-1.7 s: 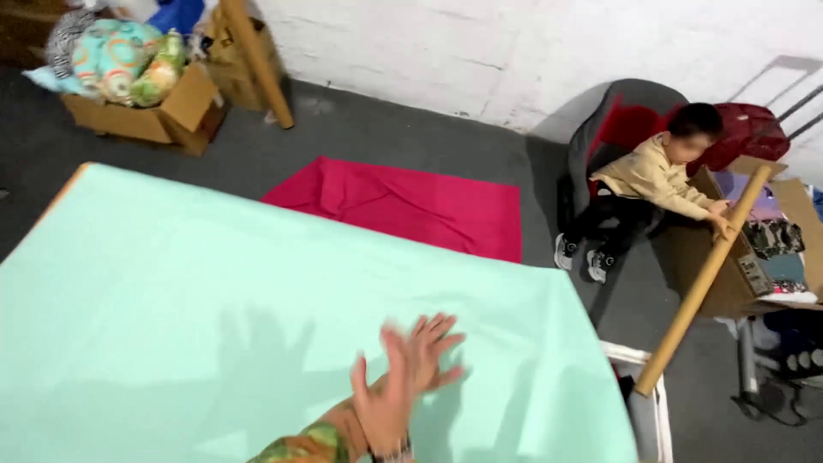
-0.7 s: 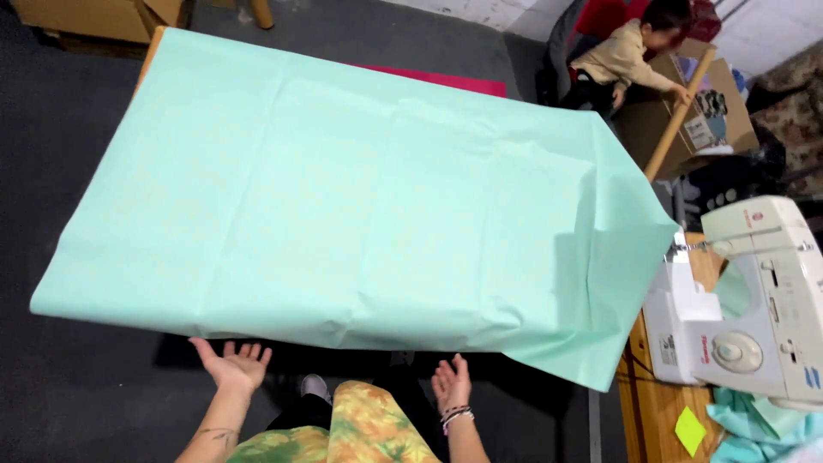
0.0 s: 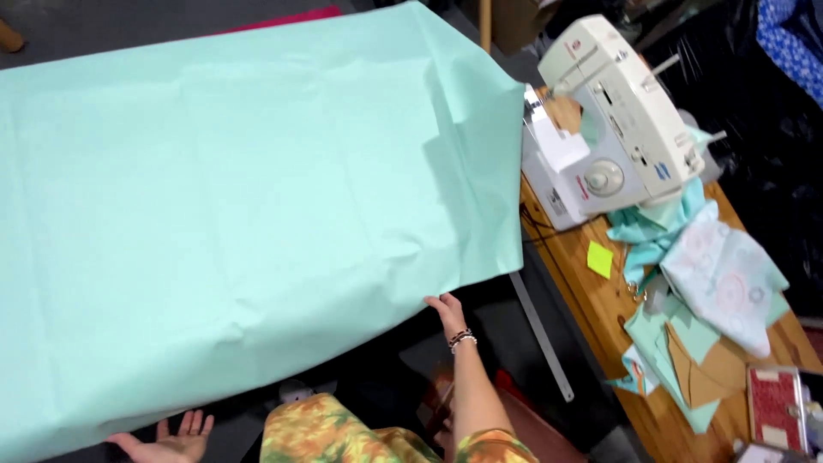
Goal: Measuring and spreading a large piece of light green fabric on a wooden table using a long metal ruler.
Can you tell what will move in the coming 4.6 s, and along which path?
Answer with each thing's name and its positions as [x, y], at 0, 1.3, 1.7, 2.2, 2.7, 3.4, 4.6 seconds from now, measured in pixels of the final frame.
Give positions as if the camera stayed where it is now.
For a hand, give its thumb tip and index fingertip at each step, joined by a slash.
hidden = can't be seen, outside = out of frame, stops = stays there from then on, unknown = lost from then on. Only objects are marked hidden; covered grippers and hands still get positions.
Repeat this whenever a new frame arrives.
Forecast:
large light green fabric: [231, 219] [284, 237] [276, 239] [269, 243] [233, 252] [243, 282] [229, 262]
long metal ruler: [539, 332] [552, 288] [584, 356] [532, 411] outside outside [235, 428]
left hand: [108, 428]/[166, 426] [260, 444]/[247, 443] [255, 440]/[257, 438] [278, 429]/[277, 430] [286, 416]/[281, 413] [263, 439]/[283, 432] [265, 408]/[266, 433]
right hand: [424, 298]/[433, 303] [512, 282]/[525, 264] [553, 358]/[554, 350] unknown

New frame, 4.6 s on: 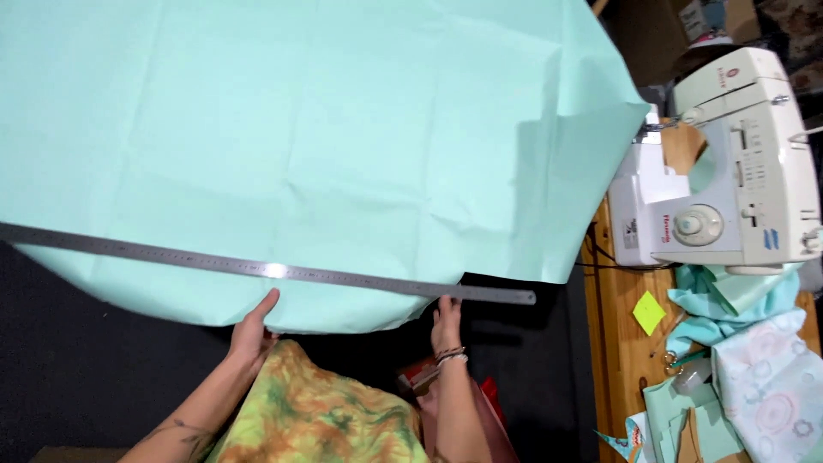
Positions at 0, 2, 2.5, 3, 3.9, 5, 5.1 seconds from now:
large light green fabric: [302, 148] [306, 164] [308, 159] [286, 151] [303, 161] [299, 173] [299, 169]
long metal ruler: [264, 269] [232, 267] [228, 266] [215, 264] [262, 288] [262, 291] [264, 283]
right hand: [443, 288]/[457, 287] [469, 292]/[469, 301] [472, 292]/[474, 303] [473, 292]/[476, 303] [478, 315]/[480, 318] [500, 328]/[495, 342] [500, 327]/[496, 333]

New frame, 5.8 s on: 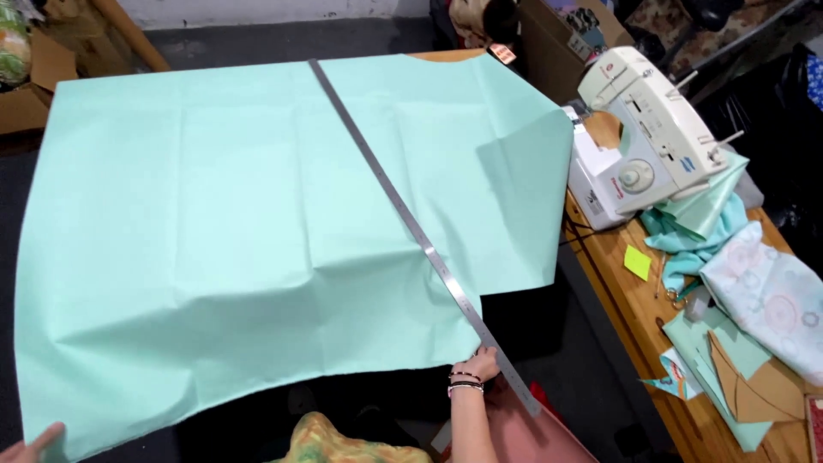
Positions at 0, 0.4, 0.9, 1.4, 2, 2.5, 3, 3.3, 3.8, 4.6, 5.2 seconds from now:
large light green fabric: [283, 238] [278, 218] [283, 214] [294, 206] [395, 173] [395, 173] [395, 173] [395, 173] [395, 173] [315, 202] [310, 220]
long metal ruler: [419, 235] [410, 233] [412, 236] [403, 235] [391, 226] [373, 208] [383, 200] [379, 161] [401, 238] [404, 231] [406, 229]
right hand: [488, 347]/[481, 345] [473, 358]/[473, 367] [487, 359]/[485, 355] [449, 366]/[447, 364] [497, 334]/[496, 329] [617, 261]/[636, 271] [632, 256]/[655, 273] [568, 286]/[569, 287] [465, 346]/[466, 334] [458, 359]/[459, 348] [450, 349]/[452, 331]

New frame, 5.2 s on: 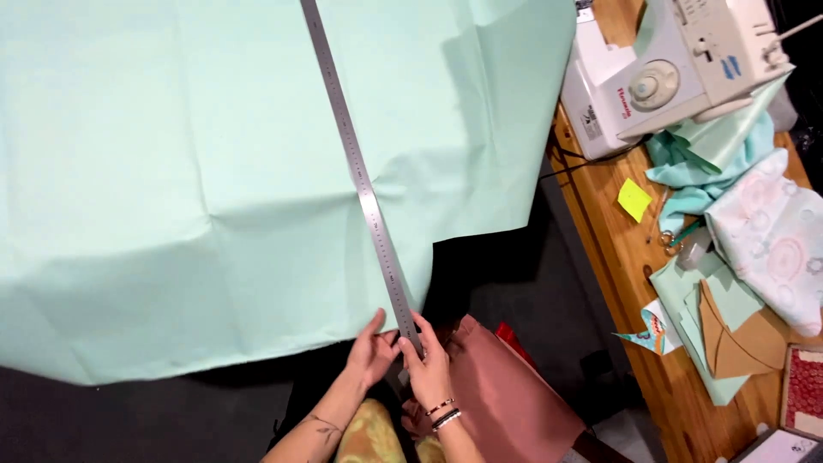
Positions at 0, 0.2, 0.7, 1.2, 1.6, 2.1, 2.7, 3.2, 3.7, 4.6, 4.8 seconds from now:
large light green fabric: [238, 161] [230, 160] [220, 158] [215, 156] [218, 162] [220, 160] [212, 170] [210, 179] [215, 176] stops
long metal ruler: [360, 174] [365, 169] [384, 197] [385, 192] [384, 191] [384, 188] [444, 178] [459, 149] [461, 154] [458, 144] [449, 149]
left hand: [383, 310]/[401, 309] [396, 312]/[410, 319] [402, 321]/[409, 319] [399, 319]/[403, 320] [398, 317]/[403, 320] [399, 318]/[403, 318] [388, 342]/[391, 334] [385, 342]/[390, 333] [385, 339]/[393, 344] stops
right hand: [402, 338]/[407, 312] [415, 362]/[422, 334] [435, 415]/[443, 385] [433, 413]/[438, 386] [432, 409]/[437, 385] [430, 408]/[435, 387] [486, 387]/[498, 361] [502, 351]/[510, 332] [497, 340]/[507, 322] [491, 338]/[503, 318] [482, 346]/[494, 325]

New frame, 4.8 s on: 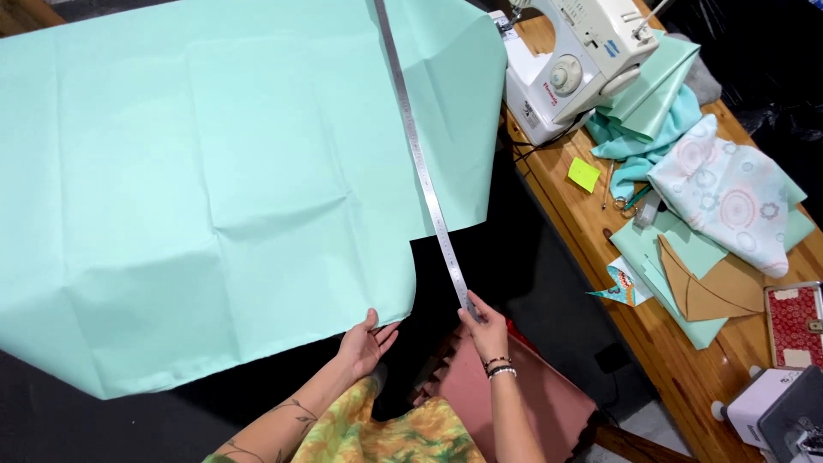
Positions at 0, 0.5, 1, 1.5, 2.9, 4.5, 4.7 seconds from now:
large light green fabric: [225, 186] [222, 193] [204, 179] [200, 159] [215, 177] [188, 131] [164, 124]
long metal ruler: [418, 157] [378, 191] [363, 193] [346, 139] [295, 65] [277, 41] [285, 39]
left hand: [372, 306]/[381, 316] [378, 308]/[386, 310] [377, 318]/[396, 320] [261, 326]/[277, 321] unknown
right hand: [460, 309]/[470, 292] [419, 357]/[430, 333] [398, 318]/[405, 307] [398, 264]/[419, 251] [374, 185]/[386, 181] [373, 148]/[379, 127] [399, 124]/[403, 123]

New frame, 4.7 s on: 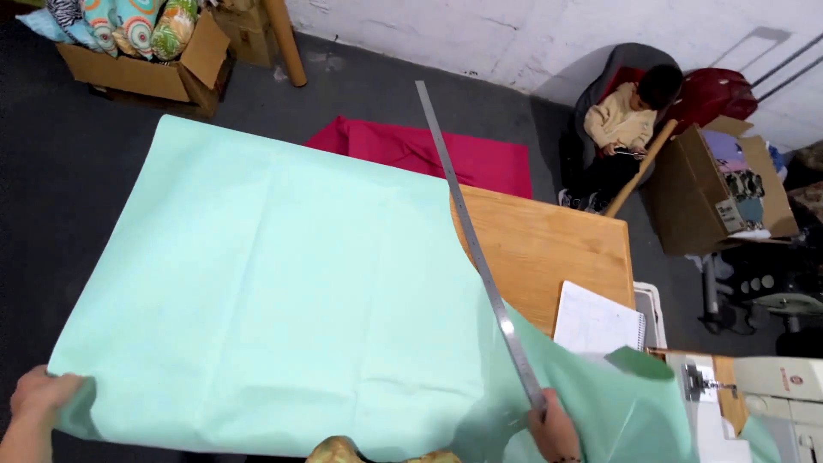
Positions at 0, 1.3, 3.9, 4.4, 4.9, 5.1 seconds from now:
large light green fabric: [328, 302] [315, 273] hidden hidden [350, 308] [331, 313]
long metal ruler: [472, 242] [378, 221] [399, 212] [384, 261] [394, 262] [389, 256]
left hand: [81, 376]/[60, 376] [128, 157]/[136, 167] unknown
right hand: [536, 407]/[539, 403] [544, 273]/[560, 283] [515, 243]/[534, 254] [487, 313]/[500, 321] [465, 307]/[479, 296] [443, 310]/[457, 291]

